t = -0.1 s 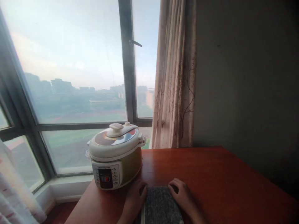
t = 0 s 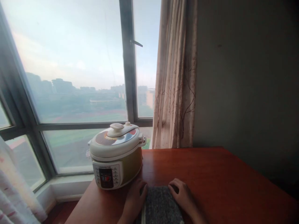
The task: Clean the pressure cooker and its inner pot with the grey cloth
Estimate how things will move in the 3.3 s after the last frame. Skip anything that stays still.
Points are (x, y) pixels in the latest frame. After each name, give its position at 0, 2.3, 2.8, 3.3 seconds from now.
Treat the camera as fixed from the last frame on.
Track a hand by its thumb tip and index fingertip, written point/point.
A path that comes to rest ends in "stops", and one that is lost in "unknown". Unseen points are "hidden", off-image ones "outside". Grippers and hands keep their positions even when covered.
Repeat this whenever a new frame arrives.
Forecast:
white and gold pressure cooker: (116, 157) (154, 155) (156, 156) (157, 156)
left hand: (146, 185)/(148, 188) (129, 140)/(135, 143) (132, 140)/(138, 141) (134, 140)/(138, 144)
right hand: (169, 185)/(168, 190) (176, 135)/(176, 134) (181, 139)/(181, 138) (184, 141)/(182, 141)

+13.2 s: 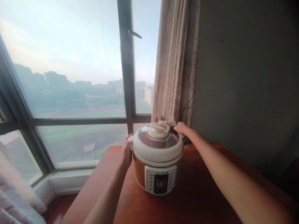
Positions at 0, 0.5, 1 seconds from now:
grey cloth: (172, 125) (171, 129) (175, 149)
right hand: (170, 129)/(173, 127) (173, 134)/(171, 129) (172, 167)/(167, 148)

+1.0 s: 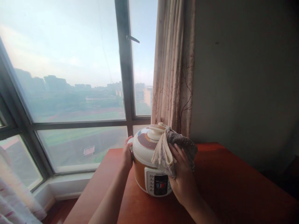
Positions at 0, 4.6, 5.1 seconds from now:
grey cloth: (174, 150) hidden (147, 123)

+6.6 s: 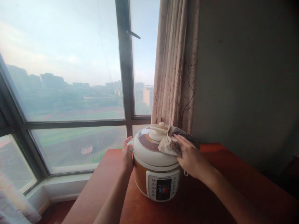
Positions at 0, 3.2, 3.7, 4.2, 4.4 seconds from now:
grey cloth: (175, 142) (176, 150) (151, 150) (151, 149) (165, 155)
right hand: (177, 153)/(170, 137) (168, 173)/(165, 151) (138, 168)/(133, 148) (145, 166)/(137, 149) (164, 172)/(153, 151)

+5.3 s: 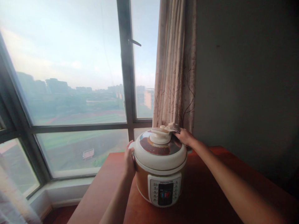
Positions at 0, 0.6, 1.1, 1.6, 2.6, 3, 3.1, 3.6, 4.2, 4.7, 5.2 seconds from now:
grey cloth: (174, 129) (178, 154) (163, 162) (140, 144) (142, 149) (138, 141) (140, 140) (141, 129) (142, 144) (153, 123) (165, 121)
right hand: (172, 132)/(171, 130) (178, 171)/(174, 150) (154, 184)/(145, 159) (126, 162)/(127, 156) (177, 131)/(174, 131) (174, 133)/(170, 131) stops

